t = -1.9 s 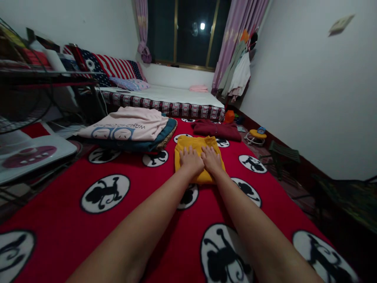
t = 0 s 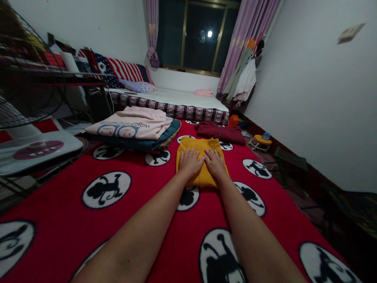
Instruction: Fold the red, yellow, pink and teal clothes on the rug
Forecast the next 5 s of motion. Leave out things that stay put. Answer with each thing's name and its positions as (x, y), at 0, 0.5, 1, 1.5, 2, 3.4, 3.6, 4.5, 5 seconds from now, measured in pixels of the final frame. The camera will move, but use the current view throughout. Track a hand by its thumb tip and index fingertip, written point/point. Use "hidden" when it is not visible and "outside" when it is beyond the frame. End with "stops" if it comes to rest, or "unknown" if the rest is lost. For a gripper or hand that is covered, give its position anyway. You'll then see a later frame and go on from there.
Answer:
left hand: (203, 157)/(199, 152) (203, 158)/(199, 153) (202, 158)/(199, 153) (202, 158)/(199, 153) (202, 158)/(199, 153) (202, 158)/(199, 153) (202, 157)/(199, 153) (201, 158)/(195, 143) (201, 158)/(200, 154)

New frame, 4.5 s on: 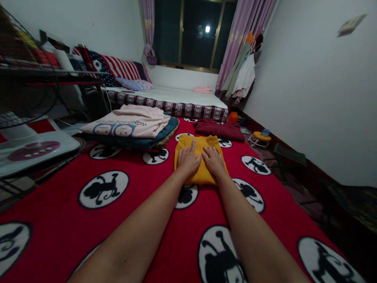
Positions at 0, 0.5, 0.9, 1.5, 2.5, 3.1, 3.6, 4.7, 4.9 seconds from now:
yellow sweater: (199, 158) (199, 158) (199, 158) (199, 158) (201, 157) (201, 152) (200, 122) (203, 168) (201, 169)
left hand: (199, 156)/(194, 141) (199, 155)/(199, 151) (199, 155)/(197, 150) (199, 155)/(198, 151) (176, 166)/(180, 165) (173, 163)/(175, 153) (173, 139)/(184, 146) (182, 155)/(178, 145) (191, 148)/(188, 138)

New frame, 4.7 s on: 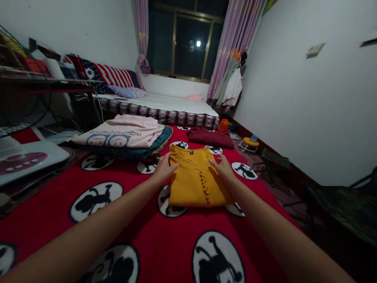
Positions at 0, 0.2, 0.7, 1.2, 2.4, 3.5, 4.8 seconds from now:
yellow sweater: (196, 176) (195, 177) (195, 177) (195, 177) (210, 167) (213, 134) (211, 136)
left hand: (177, 164)/(173, 154) (185, 157)/(181, 147) (186, 159)/(184, 151) (176, 178)/(168, 168) (186, 162)/(190, 162) (185, 169)/(190, 165) (185, 169)/(190, 165)
right hand: (210, 160)/(215, 154) (204, 154)/(205, 145) (199, 159)/(200, 152) (213, 170)/(221, 176) (211, 160)/(211, 164) (223, 132)/(225, 130) (201, 135)/(205, 133)

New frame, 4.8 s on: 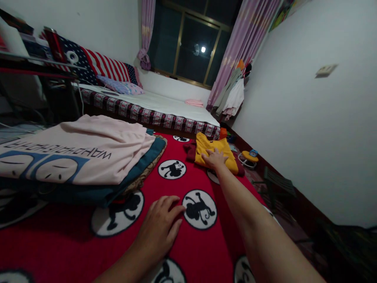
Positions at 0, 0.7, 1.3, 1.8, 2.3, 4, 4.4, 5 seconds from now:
pink printed sweatshirt: (80, 149) (80, 149) (80, 149) (80, 149) (92, 148) hidden (185, 244) outside
left hand: (178, 218)/(186, 210) (178, 218)/(186, 211) (176, 216)/(182, 216) (149, 223)/(160, 213) (93, 150)/(82, 149) unknown
right hand: (203, 153)/(207, 151) (217, 153)/(223, 150) (181, 200)/(187, 185) (188, 210)/(183, 204) (189, 210)/(184, 205) unknown

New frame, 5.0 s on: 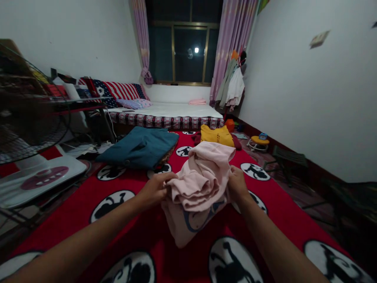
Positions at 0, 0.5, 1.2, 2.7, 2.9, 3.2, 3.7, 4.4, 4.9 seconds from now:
pink printed sweatshirt: (200, 187) (205, 176) (195, 186) (203, 207) (232, 191) (197, 158) (190, 160) (202, 197) (202, 196)
left hand: (173, 187)/(178, 182) (169, 170)/(169, 159) (176, 179)/(173, 160) (167, 231)/(175, 232) (167, 180)/(167, 175) (169, 148)/(163, 143) (175, 163)/(173, 160) (179, 188)/(178, 182) (180, 182)/(185, 183)
right hand: (221, 166)/(220, 171) (235, 166)/(239, 157) (229, 188)/(222, 181) unknown

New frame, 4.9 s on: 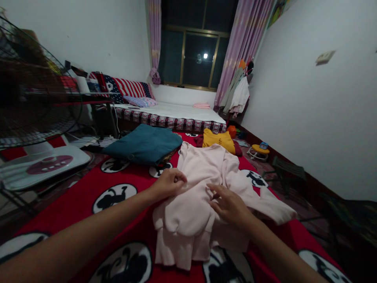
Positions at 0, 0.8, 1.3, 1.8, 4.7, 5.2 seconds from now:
pink printed sweatshirt: (201, 197) (196, 187) (197, 189) (186, 191) (184, 186) (187, 169)
left hand: (181, 181)/(186, 183) (171, 180)/(185, 178) (177, 187)/(188, 191) (131, 182)/(135, 191) (119, 217)/(147, 214) (148, 175)/(147, 176)
right hand: (211, 202)/(205, 188) (234, 173)/(236, 163) (237, 176)/(242, 179) (253, 174)/(254, 172) (260, 200)/(249, 182) (252, 176)/(247, 172)

